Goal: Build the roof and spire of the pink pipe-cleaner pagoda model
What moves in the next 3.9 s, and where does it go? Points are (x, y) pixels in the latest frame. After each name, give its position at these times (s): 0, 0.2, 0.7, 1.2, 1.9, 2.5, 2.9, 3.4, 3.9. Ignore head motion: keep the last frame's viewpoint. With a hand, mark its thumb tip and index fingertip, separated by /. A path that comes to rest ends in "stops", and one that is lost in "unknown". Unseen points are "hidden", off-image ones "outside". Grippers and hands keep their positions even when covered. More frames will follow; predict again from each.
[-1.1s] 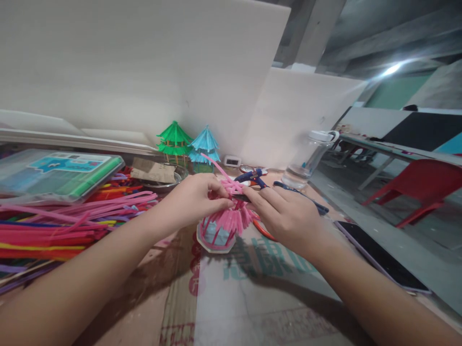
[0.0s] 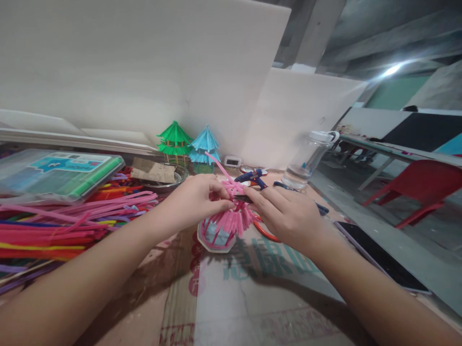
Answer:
pink pipe-cleaner pagoda: (227, 218) (227, 219) (227, 219) (228, 219) (228, 219) (228, 214) (221, 210) (220, 221) (222, 222)
small metal tweezers: (243, 198) (242, 200) (242, 198) (243, 199) (243, 199) (257, 191) (255, 188) (244, 206) (242, 204)
long pink pipe cleaner: (219, 166) (220, 166) (219, 166) (223, 166) (220, 165) (228, 165) (245, 173) (256, 179) (246, 178)
left hand: (233, 202)/(226, 210) (232, 202)/(226, 210) (232, 202)/(225, 211) (234, 204)/(228, 211) (233, 204)/(228, 211) (229, 201)/(228, 207) (217, 195)/(210, 199) (218, 201)/(212, 203) (219, 201)/(213, 202)
right hand: (255, 205)/(244, 191) (255, 206)/(243, 193) (255, 206)/(243, 192) (253, 206)/(246, 196) (254, 206)/(244, 193) (264, 198)/(256, 183) (262, 194)/(254, 180) (250, 210)/(243, 200) (251, 211)/(241, 198)

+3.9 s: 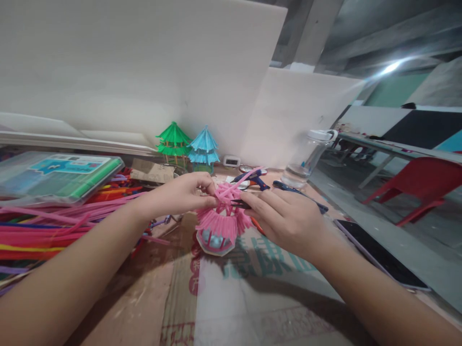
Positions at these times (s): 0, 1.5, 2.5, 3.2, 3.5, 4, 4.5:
long pink pipe cleaner: (245, 178) (244, 177) (249, 177) (274, 186) (273, 185) (277, 191) (272, 190)

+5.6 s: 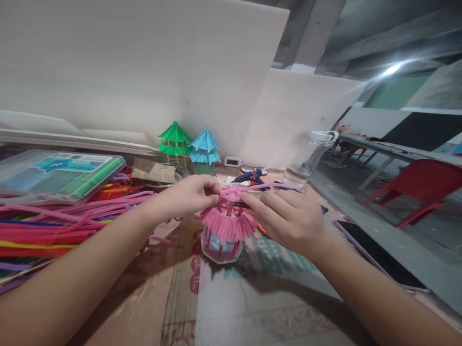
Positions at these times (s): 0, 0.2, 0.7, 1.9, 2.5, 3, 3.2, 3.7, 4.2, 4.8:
pink pipe-cleaner pagoda: (226, 225) (227, 225) (226, 226) (214, 201) (218, 202) (214, 205) (217, 203) (221, 205) (225, 208) (226, 204)
small metal tweezers: (240, 204) (241, 204) (241, 205) hidden hidden hidden hidden hidden hidden (265, 183)
long pink pipe cleaner: (266, 186) (249, 186) (249, 189) (246, 172) (262, 184) (299, 234) (288, 247) (335, 200) (331, 236) (302, 253)
left hand: (219, 200)/(216, 204) (220, 201)/(217, 203) (218, 200)/(217, 204) (203, 172)/(207, 169) (219, 195)/(222, 167) (205, 184)/(214, 170) (213, 186)/(221, 171) (211, 186)/(224, 179) (231, 192)/(233, 186) (230, 186)/(230, 188)
right hand: (249, 210)/(242, 197) (253, 207)/(243, 197) (253, 211)/(242, 200) (258, 191)/(252, 192) (234, 192)/(229, 182) (240, 201)/(239, 198) (235, 207)/(231, 184) (245, 186)/(243, 190) (244, 197)/(241, 199) (243, 203)/(238, 204)

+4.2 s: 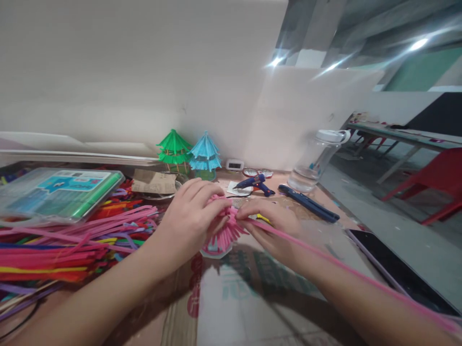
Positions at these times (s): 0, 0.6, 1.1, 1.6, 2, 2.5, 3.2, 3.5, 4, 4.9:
pink pipe-cleaner pagoda: (222, 229) (222, 226) (222, 226) (221, 225) (218, 222) (215, 220) (216, 235) (218, 241) (225, 256) (224, 258)
orange and yellow handled scissors: (258, 222) (258, 222) (258, 222) (258, 222) (258, 222) (259, 220) (289, 197) (278, 204) (270, 212) (268, 214)
long pink pipe cleaner: (339, 264) (306, 282) (293, 282) (289, 284) (274, 275) (290, 265) (337, 163) (339, 161) (347, 191) (351, 221)
left hand: (228, 212)/(230, 205) (225, 209)/(227, 207) (223, 210)/(227, 206) (223, 210)/(227, 210) (222, 216)/(214, 178) (221, 205)/(215, 182) (213, 195)/(213, 183) (221, 202)/(218, 187) (233, 215)/(234, 198) (232, 221)/(236, 197)
right hand: (241, 219)/(237, 222) (241, 224)/(234, 227) (239, 224)/(235, 227) (237, 226)/(231, 227) (267, 218)/(259, 212) (264, 229)/(250, 214) (278, 208)/(275, 188) (267, 218)/(270, 199) (259, 225)/(259, 204) (258, 224)/(258, 209)

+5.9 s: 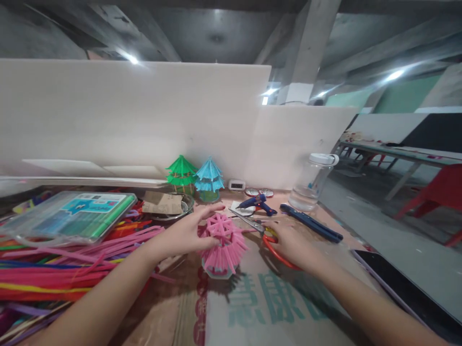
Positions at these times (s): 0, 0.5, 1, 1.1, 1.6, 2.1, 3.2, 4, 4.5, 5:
pink pipe-cleaner pagoda: (222, 246) (223, 246) (224, 246) (224, 246) (233, 229) (233, 226) (237, 232) (239, 235) (234, 228) (233, 225)
orange and yellow handled scissors: (261, 229) (256, 236) (258, 231) (262, 226) (284, 223) (271, 229) (271, 231) (273, 233) (292, 216) (290, 215)
left hand: (218, 241)/(225, 207) (229, 230)/(223, 208) (227, 245)/(228, 212) (227, 244)/(228, 220) (214, 232)/(239, 217) (218, 233)/(233, 223) (218, 239)/(236, 230) (224, 242)/(240, 224) (222, 234)/(239, 211) (223, 233)/(236, 209)
right hand: (267, 238)/(259, 230) (262, 245)/(255, 230) (262, 240)/(256, 228) (263, 234)/(259, 222) (278, 244)/(274, 218) (275, 245)/(267, 224) (280, 249)/(264, 228) (272, 248)/(270, 229) (286, 228)/(272, 206) (277, 230)/(274, 208)

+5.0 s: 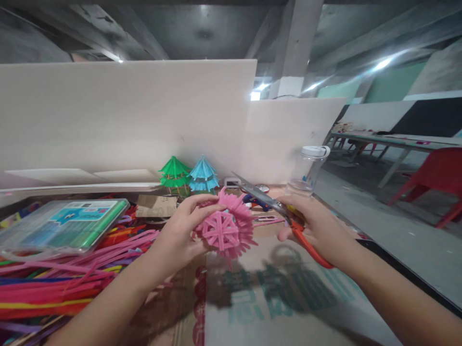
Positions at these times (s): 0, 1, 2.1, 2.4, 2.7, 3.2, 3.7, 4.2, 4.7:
pink pipe-cleaner pagoda: (226, 225) (231, 228) (230, 227) (229, 227) (225, 224) (224, 225) (229, 232) (231, 238) (231, 239)
orange and yellow handled scissors: (283, 210) (269, 229) (269, 228) (270, 228) (276, 219) (268, 223) stops
left hand: (217, 233)/(228, 209) (215, 234)/(228, 217) (210, 231)/(224, 212) (209, 231)/(227, 212) (216, 229)/(223, 207) (220, 230)/(219, 203) (228, 236)/(225, 207) (227, 236)/(228, 209) (228, 243)/(229, 209)
right hand: (271, 227)/(267, 204) (263, 255)/(261, 225) (262, 258)/(260, 224) (264, 253)/(262, 227) (275, 234)/(265, 217) (261, 240)/(264, 219) (262, 241)/(267, 219) (265, 238)/(267, 214) (264, 238)/(269, 219)

